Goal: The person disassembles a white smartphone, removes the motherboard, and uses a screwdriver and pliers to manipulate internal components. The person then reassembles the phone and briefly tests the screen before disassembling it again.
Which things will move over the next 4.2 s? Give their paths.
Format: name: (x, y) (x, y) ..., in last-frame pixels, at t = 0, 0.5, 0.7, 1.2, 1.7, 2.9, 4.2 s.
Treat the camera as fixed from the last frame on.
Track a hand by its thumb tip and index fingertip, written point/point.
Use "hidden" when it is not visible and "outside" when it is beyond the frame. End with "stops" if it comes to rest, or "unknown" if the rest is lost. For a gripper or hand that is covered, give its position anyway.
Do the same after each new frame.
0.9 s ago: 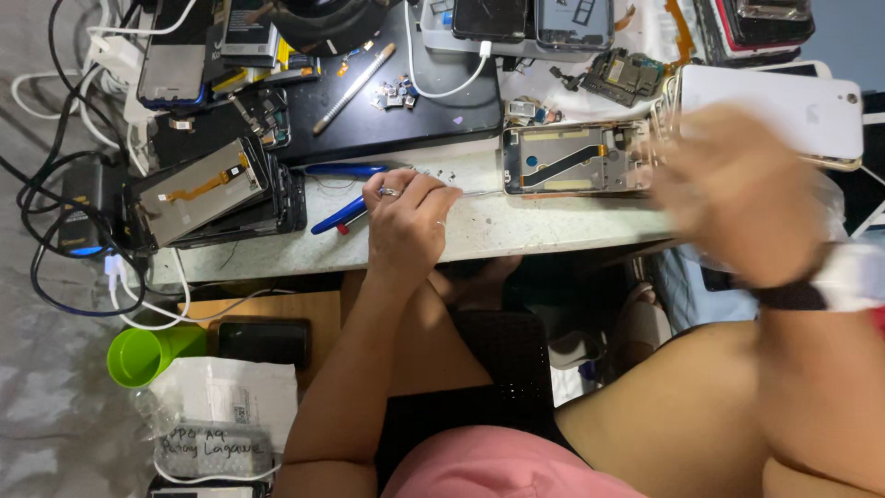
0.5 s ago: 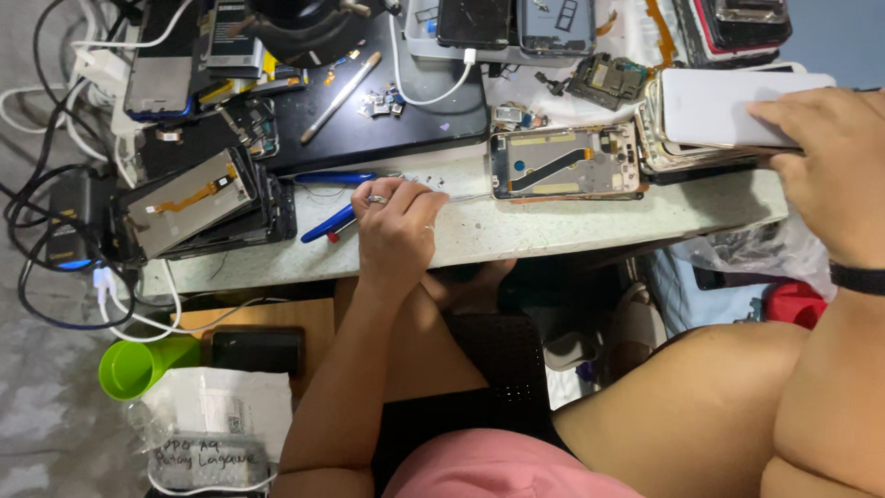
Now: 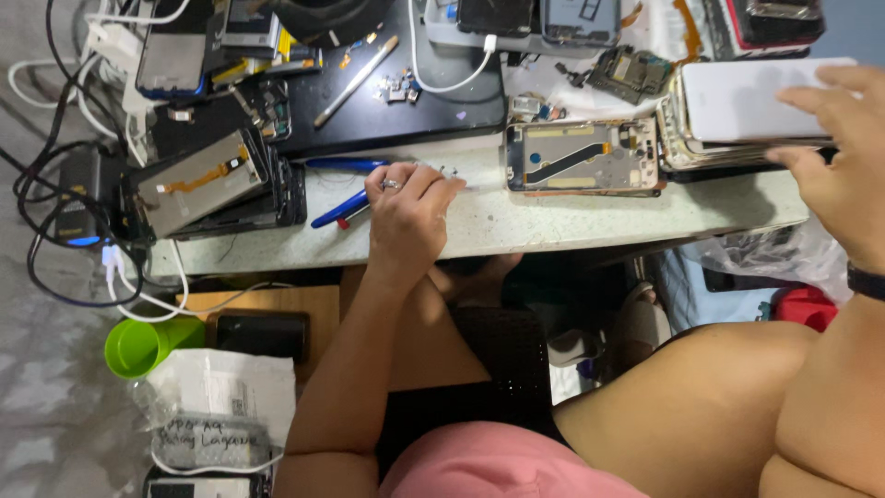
white smartphone: (772, 101) (754, 99) stops
metal tweezers: hidden (454, 172) (452, 168) (451, 166) (445, 167) (430, 167) hidden
left hand: (444, 192)/(460, 182) (428, 191)/(450, 175) (427, 186)/(444, 171) (425, 184)/(439, 170) (422, 183)/(436, 171) (435, 182)/(445, 168) (472, 145)/(470, 121)
right hand: (781, 150)/(793, 96) (606, 202)/(587, 191) (594, 201)/(607, 196) (608, 166)/(615, 165) (595, 202)/(603, 189) (558, 203)/(567, 181) (525, 257)/(533, 243)

